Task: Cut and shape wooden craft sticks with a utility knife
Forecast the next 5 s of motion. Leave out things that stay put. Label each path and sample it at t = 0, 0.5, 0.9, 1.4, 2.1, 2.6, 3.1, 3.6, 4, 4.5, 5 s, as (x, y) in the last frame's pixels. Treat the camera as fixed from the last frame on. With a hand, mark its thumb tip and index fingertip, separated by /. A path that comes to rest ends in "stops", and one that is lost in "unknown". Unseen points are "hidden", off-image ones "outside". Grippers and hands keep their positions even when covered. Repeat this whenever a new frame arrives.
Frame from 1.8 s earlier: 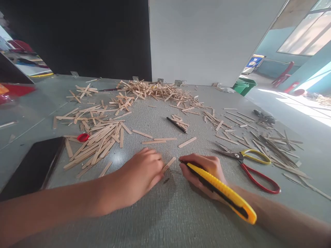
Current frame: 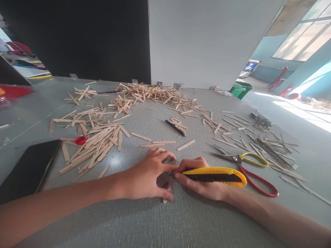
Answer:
yellow and black utility knife: (212, 176) (210, 179) (211, 177) (211, 179) (214, 186) (214, 185) (212, 184) (213, 191) (214, 187) (212, 182) (212, 187)
left hand: (174, 203)/(182, 177) (172, 203)/(181, 178) (170, 193)/(184, 174) (172, 195)/(184, 170) (175, 198)/(187, 168) (175, 198)/(187, 169) (176, 199)/(186, 168) (175, 198)/(187, 169) (177, 200)/(186, 169) (177, 201)/(184, 172) (175, 200)/(187, 169)
right hand: (176, 177)/(179, 183) (174, 179)/(178, 184) (175, 175)/(178, 181) (175, 175)/(178, 181) (178, 181)/(184, 187) (177, 180)/(184, 185) (176, 178)/(180, 183) (177, 185)/(181, 186) (176, 180)/(184, 184) (175, 176)/(181, 180) (176, 181)/(181, 184)

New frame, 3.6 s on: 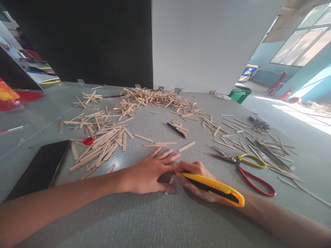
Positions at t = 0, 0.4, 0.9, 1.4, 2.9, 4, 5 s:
yellow and black utility knife: (211, 187) (212, 183) (211, 179) (210, 184) (210, 181) (212, 178) (278, 187)
slotted wooden craft stick: (172, 180) (171, 181) (172, 181) (172, 181) (172, 180) (171, 184) (179, 175)
left hand: (176, 195)/(187, 168) (178, 196)/(187, 168) (178, 197)/(185, 172) (177, 196)/(187, 168) (176, 196)/(187, 168) (174, 202)/(186, 171) (193, 189)/(192, 165)
right hand: (178, 182)/(182, 183) (178, 177)/(185, 182) (176, 173)/(182, 178) (178, 178)/(182, 182) (177, 177)/(182, 180) (175, 177)/(183, 181) (231, 192)/(200, 168)

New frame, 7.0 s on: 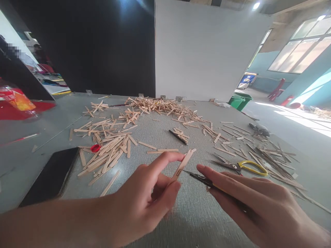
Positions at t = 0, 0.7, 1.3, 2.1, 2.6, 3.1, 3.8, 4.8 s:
yellow and black utility knife: (223, 192) (215, 189) (216, 188) (207, 191) (220, 189) (218, 190) (217, 190) (212, 198)
slotted wooden craft stick: (182, 167) (179, 168) (178, 169) (182, 176) (187, 179) (182, 170) (181, 169) (182, 174)
left hand: (183, 181)/(186, 160) (178, 183)/(180, 168) (178, 184)/(180, 165) (182, 195)/(186, 174) (191, 200)/(192, 191) (182, 182)/(182, 165) (182, 181)/(179, 164) (181, 192)/(184, 169)
right hand: (217, 192)/(199, 168) (212, 190)/(192, 167) (212, 191)/(194, 168) (221, 203)/(196, 190) (212, 195)/(206, 206) (211, 187)/(195, 179) (213, 191)/(194, 173) (217, 212)/(195, 183)

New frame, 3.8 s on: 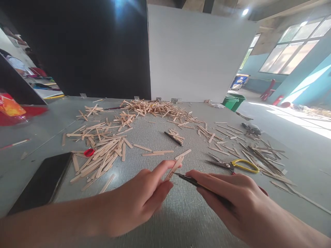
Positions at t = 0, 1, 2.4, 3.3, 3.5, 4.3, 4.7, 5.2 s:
yellow and black utility knife: (206, 189) (201, 197) (207, 199) (212, 188) (209, 188) (194, 195) (211, 192) (215, 195)
slotted wooden craft stick: (173, 170) (174, 176) (177, 177) (176, 174) (174, 173) (175, 174) (176, 178) (175, 174)
left hand: (173, 182)/(173, 166) (172, 192)/(177, 171) (172, 203)/(176, 176) (173, 188)/(179, 167) (176, 187)/(179, 164) (170, 194)/(175, 170) (169, 198)/(176, 171) (177, 191)/(173, 166)
right hand: (203, 190)/(185, 173) (205, 211)/(185, 183) (201, 197)/(185, 195) (199, 192)/(197, 201) (203, 189)/(189, 183) (201, 223)/(184, 189) (199, 201)/(200, 213) (198, 194)/(193, 202)

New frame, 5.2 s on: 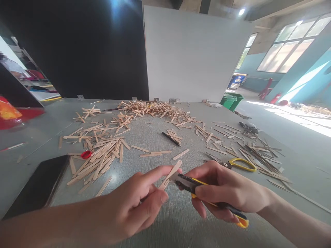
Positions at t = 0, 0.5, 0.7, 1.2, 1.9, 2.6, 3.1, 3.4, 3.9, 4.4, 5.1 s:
yellow and black utility knife: (209, 195) (203, 188) (203, 188) (204, 182) (201, 187) (205, 193) (204, 198) (202, 201) (204, 196) stops
slotted wooden craft stick: (171, 175) (168, 166) (169, 165) (170, 167) (172, 172) (177, 181) (180, 187) (179, 187) (178, 182) stops
left hand: (171, 192)/(170, 166) (168, 167)/(167, 188) (167, 165)/(170, 181) (163, 169)/(156, 195) (164, 169)/(163, 190) (173, 181)/(178, 185) (169, 196)/(176, 198) (168, 196)/(172, 205) (175, 179)/(174, 188) (181, 192)/(181, 201) (182, 192)/(172, 197)
right hand: (192, 194)/(188, 202) (188, 182)/(182, 189) (189, 183)/(190, 198) (205, 185)/(189, 165) (207, 190)/(187, 174) (182, 173)/(199, 198) (182, 174)/(195, 196) (179, 178)/(189, 198) (186, 171)/(194, 196) (186, 171)/(195, 197) (184, 173)/(189, 195)

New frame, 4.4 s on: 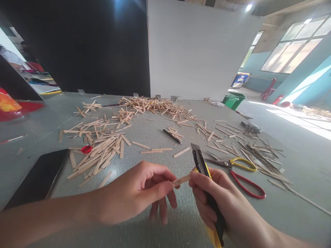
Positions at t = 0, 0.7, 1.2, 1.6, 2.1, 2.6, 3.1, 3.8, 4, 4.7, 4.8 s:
yellow and black utility knife: (208, 194) (207, 195) (208, 188) (208, 187) (208, 179) (208, 182) (204, 187) (206, 187) stops
slotted wooden craft stick: (181, 180) (179, 180) (178, 182) (179, 181) (179, 172) (174, 165) (175, 168) (172, 165) (175, 170) stops
left hand: (183, 190)/(182, 198) (185, 189)/(174, 194) (178, 188)/(177, 190) (168, 186)/(169, 191) (175, 173)/(178, 186) (169, 166)/(182, 167) (166, 172)/(182, 169) (176, 172)/(175, 188) (176, 179)/(175, 197) (172, 168)/(180, 173) (172, 168)/(182, 168)
right hand: (189, 169)/(197, 194) (186, 171)/(190, 193) (183, 176)/(196, 196) (185, 175)/(198, 200) (189, 167)/(193, 181) (209, 182)/(197, 166) (209, 191)/(193, 171) (209, 190)/(194, 171) (207, 190)/(192, 174) stops

